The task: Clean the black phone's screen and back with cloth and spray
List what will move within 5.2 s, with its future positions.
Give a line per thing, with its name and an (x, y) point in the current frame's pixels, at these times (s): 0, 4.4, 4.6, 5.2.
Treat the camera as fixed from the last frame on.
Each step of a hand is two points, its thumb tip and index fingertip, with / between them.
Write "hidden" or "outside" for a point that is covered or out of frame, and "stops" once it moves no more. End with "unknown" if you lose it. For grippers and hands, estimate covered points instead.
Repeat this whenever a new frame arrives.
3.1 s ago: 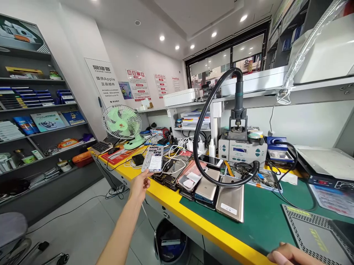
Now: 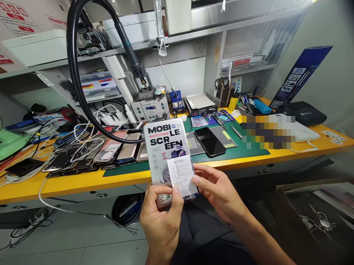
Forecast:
right hand: (193, 178)/(188, 165) (261, 78)/(265, 79) unknown

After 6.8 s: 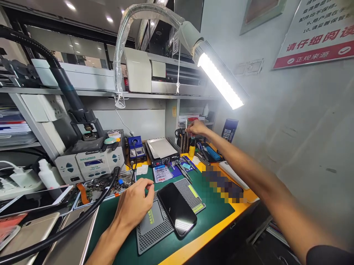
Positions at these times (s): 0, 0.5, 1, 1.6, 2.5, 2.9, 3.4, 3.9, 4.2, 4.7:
black-screened phone with silver back: (176, 209) (170, 202) (175, 189) (142, 174) (155, 183) (153, 182) (157, 184) (153, 184) (150, 180) (146, 178)
left hand: (152, 185)/(154, 187) (148, 187)/(151, 183) (156, 184)/(160, 187) (132, 168)/(151, 166) (145, 175)/(163, 175) (143, 174)/(163, 173) (147, 175)/(165, 176) (144, 174)/(160, 172) (139, 172)/(157, 170) (134, 172)/(152, 168)
right hand: (185, 128)/(187, 128) (168, 224)/(178, 197) (173, 195)/(178, 185) (150, 189)/(159, 156) (156, 161)/(153, 164) (169, 142)/(161, 153) (159, 136)/(159, 146) (152, 132)/(155, 139) (169, 137)/(170, 143) (166, 158)/(178, 170)

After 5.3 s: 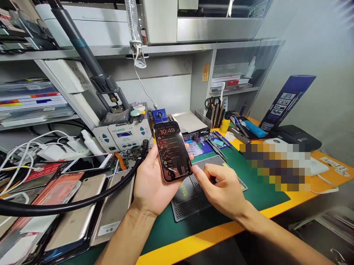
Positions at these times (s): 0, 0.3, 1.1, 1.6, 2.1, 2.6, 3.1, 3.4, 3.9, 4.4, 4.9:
black-screened phone with silver back: (173, 151) (172, 151) (179, 155) (184, 164) (184, 161) (179, 153) (193, 151) (203, 151) (202, 157) (183, 175) (171, 158)
left hand: (160, 144)/(178, 138) (158, 145)/(178, 140) (166, 147)/(187, 144) (178, 153)/(195, 158) (173, 148)/(195, 150) (187, 155)/(174, 144) (178, 151)/(175, 143) (180, 155)/(183, 147) (195, 169)/(192, 146) (174, 182)/(187, 155) (158, 149)/(167, 136)
right hand: (195, 169)/(213, 186) (181, 187)/(200, 202) (198, 176)/(217, 187) (206, 155)/(191, 152) (188, 161)/(182, 164) (185, 171)/(177, 160) (208, 159)/(184, 160) (225, 151)/(189, 161) (222, 152)/(193, 179) (205, 166)/(170, 208) (231, 132)/(233, 130)

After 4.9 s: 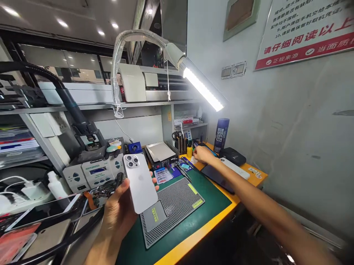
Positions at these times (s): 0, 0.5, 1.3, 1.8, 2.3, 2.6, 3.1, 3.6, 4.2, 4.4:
black-screened phone with silver back: (141, 183) (138, 178) (147, 182) (154, 185) (158, 187) stops
small white cleaning cloth: (194, 160) (182, 155) (151, 186) (166, 193) (171, 182) (175, 165) (176, 164) (181, 162) (179, 166) (179, 171)
left hand: (130, 177)/(139, 166) (126, 174)/(140, 167) (150, 177)/(150, 177) (146, 177)/(155, 178) (152, 181)/(162, 180) (156, 180)/(165, 180) (155, 182)/(166, 181) stops
right hand: (190, 156)/(192, 154) (181, 155)/(182, 157) (149, 185)/(153, 190) (163, 185)/(165, 189) (169, 177)/(170, 179) (172, 162)/(174, 164) (174, 162)/(176, 164) (177, 157)/(179, 159) (176, 163)/(178, 166) (177, 165)/(178, 167)

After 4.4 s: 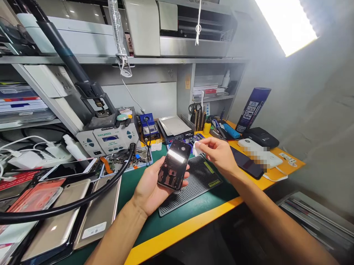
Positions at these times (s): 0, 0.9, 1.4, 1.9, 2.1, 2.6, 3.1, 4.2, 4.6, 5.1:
black-screened phone with silver back: (174, 165) (166, 158) (171, 159) (174, 164) (172, 163) (174, 166) (173, 163) (165, 161) (167, 162) (168, 164)
small white cleaning cloth: (196, 149) (158, 216) (168, 178) (177, 132) (192, 128) (174, 138) (190, 134) (188, 141) (191, 140) (183, 140)
left hand: (169, 158)/(184, 160) (159, 154)/(171, 152) (164, 157)/(178, 152) (167, 158)/(178, 155) (167, 157)/(181, 155) (168, 158)/(181, 155) (167, 156)/(180, 154) (159, 155)/(173, 149) (160, 156)/(175, 151) (162, 157)/(176, 154)
right hand: (197, 142)/(197, 145) (169, 210)/(170, 215) (167, 183)/(168, 180) (176, 138)/(173, 140) (191, 123)/(189, 130) (172, 139)/(170, 139) (189, 132)/(187, 136) (189, 137)/(185, 140) (192, 138)/(187, 139) (185, 142)/(181, 141)

